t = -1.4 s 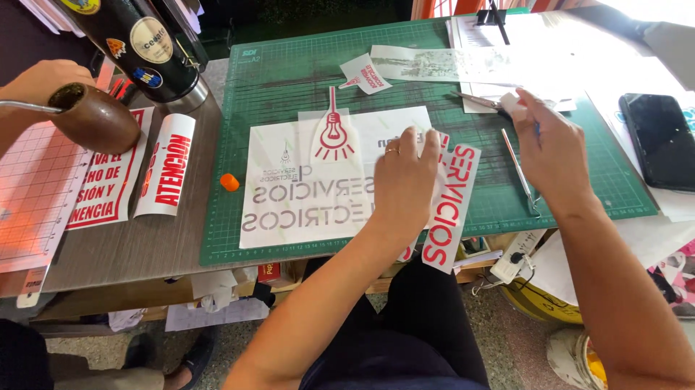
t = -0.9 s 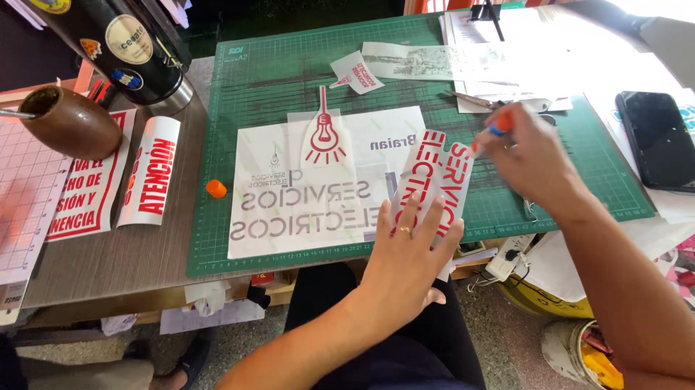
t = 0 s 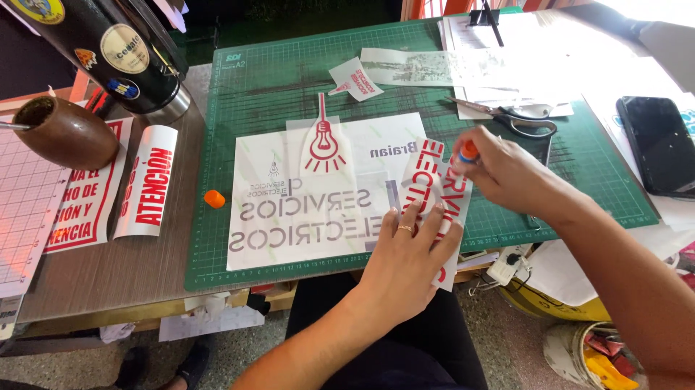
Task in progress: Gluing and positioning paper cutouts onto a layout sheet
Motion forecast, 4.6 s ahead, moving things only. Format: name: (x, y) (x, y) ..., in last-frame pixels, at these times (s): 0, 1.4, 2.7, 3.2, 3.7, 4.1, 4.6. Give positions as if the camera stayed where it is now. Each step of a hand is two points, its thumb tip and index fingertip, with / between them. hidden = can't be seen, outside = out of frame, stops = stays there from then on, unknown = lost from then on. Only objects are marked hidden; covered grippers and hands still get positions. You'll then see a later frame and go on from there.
red SERVICIOS ELÉCTRICOS lettering cutout: (437, 197) (437, 196) (425, 199) (415, 213) (417, 208) (420, 208) (422, 205)
glue stick with orange base: (465, 155) (457, 224) (400, 247) (422, 193) (429, 174) (427, 136) (437, 139)
left hand: (430, 284)/(455, 223) (422, 241)/(426, 197) (380, 263)/(381, 270) (381, 266)/(381, 270) (383, 260)/(382, 269) stops
right hand: (455, 166)/(460, 157) (444, 241)/(442, 224) (402, 258)/(386, 235) (425, 210)/(411, 185) (427, 182)/(420, 176) (424, 144)/(421, 132) (428, 153)/(427, 140)

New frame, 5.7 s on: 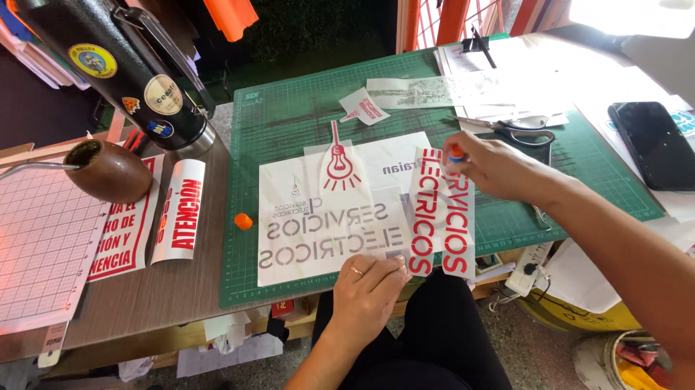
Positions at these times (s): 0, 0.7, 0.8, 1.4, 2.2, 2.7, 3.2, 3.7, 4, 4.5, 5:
red SERVICIOS ELÉCTRICOS lettering cutout: (441, 210) (443, 214) (442, 213) (443, 214) (439, 119) (391, 140) (356, 168) (344, 181) (339, 213) (343, 219) (344, 221)
glue stick with orange base: (455, 158) (469, 174) (436, 182) (487, 119) (593, 168) (592, 174) (592, 174) (592, 174) hidden hidden hidden
left hand: (407, 268)/(403, 275) (406, 268)/(402, 273) (406, 269)/(403, 274) (407, 273)/(401, 274) (363, 120)/(364, 129) (285, 148)/(285, 161) (250, 195)/(249, 201) (245, 215)/(244, 217) (259, 255)/(262, 257) (259, 261)/(260, 258) (276, 253)/(264, 247)
right hand: (454, 165)/(449, 157) (460, 185)/(455, 179) (435, 191)/(428, 183) (489, 118)/(492, 100) (577, 177)/(595, 170) (590, 175)/(629, 167) (577, 184)/(600, 174) (458, 191)/(447, 203) (416, 212)/(425, 210) (425, 215)/(428, 216) (421, 216)/(426, 216)

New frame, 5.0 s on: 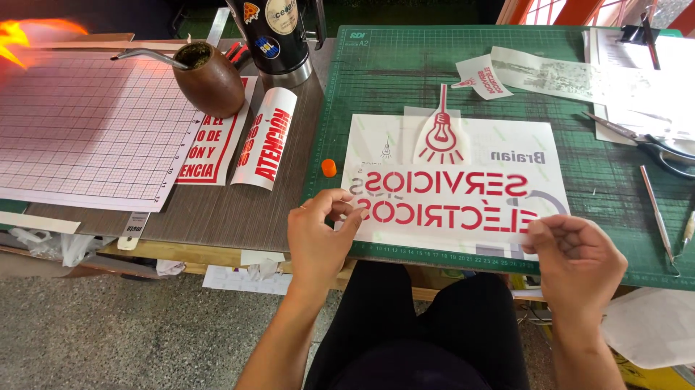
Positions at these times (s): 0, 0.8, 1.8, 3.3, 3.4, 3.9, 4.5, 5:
red SERVICIOS ELÉCTRICOS lettering cutout: (445, 200) (420, 208) (422, 206) (418, 207) stops
left hand: (364, 212)/(353, 202) (347, 212)/(337, 210) (344, 217)/(335, 210) (435, 223)/(436, 194) (435, 223)/(436, 193) (425, 223)/(403, 174) (417, 228)/(402, 196) (417, 226)/(403, 196)
right hand: (533, 220)/(539, 222) (502, 233)/(508, 235) (499, 233)/(508, 235) (499, 237)/(477, 201) stops

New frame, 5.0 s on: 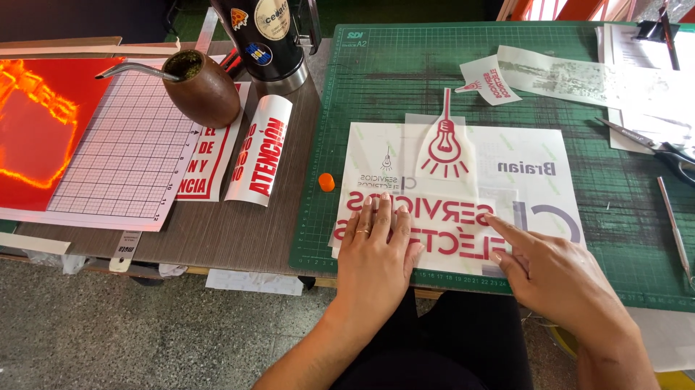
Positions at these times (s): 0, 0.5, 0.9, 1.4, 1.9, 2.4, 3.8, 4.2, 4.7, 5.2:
left hand: (418, 242)/(403, 210) (420, 246)/(425, 210) (420, 243)/(424, 213) (420, 243)/(424, 212) (414, 235)/(416, 193) (416, 244)/(396, 189) (383, 223)/(371, 177) (331, 224)/(329, 180) (392, 135)/(392, 95) (425, 118)/(402, 102)
right hand: (500, 256)/(487, 214) (501, 256)/(485, 212) (502, 256)/(484, 213) (500, 254)/(485, 211) (412, 229)/(421, 192) (430, 233)/(464, 187) (402, 138)/(431, 106) (423, 122)/(437, 106) (504, 101)/(470, 94) (523, 97)/(486, 91)

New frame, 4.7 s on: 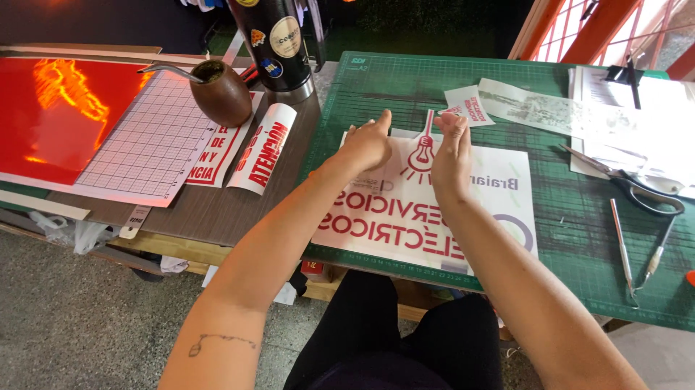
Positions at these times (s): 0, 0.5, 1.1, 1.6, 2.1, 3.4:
red SERVICIOS ELÉCTRICOS lettering cutout: (391, 222) (390, 221) (389, 221) (386, 217) (388, 219) (371, 83)
red light bulb cutout on clear film: (421, 157) (422, 154) (423, 154) (421, 154) (424, 147) (401, 12)
left hand: (380, 148)/(384, 115) (407, 134)/(391, 121) (382, 168)/(384, 159) (392, 170)/(374, 170) (401, 174)/(402, 173) (371, 59)/(358, 46)
right hand: (467, 121)/(444, 115) (486, 121)/(459, 115) (487, 118)/(457, 114) (489, 118)/(460, 116) (527, 113)/(470, 117) (532, 127)/(481, 122)

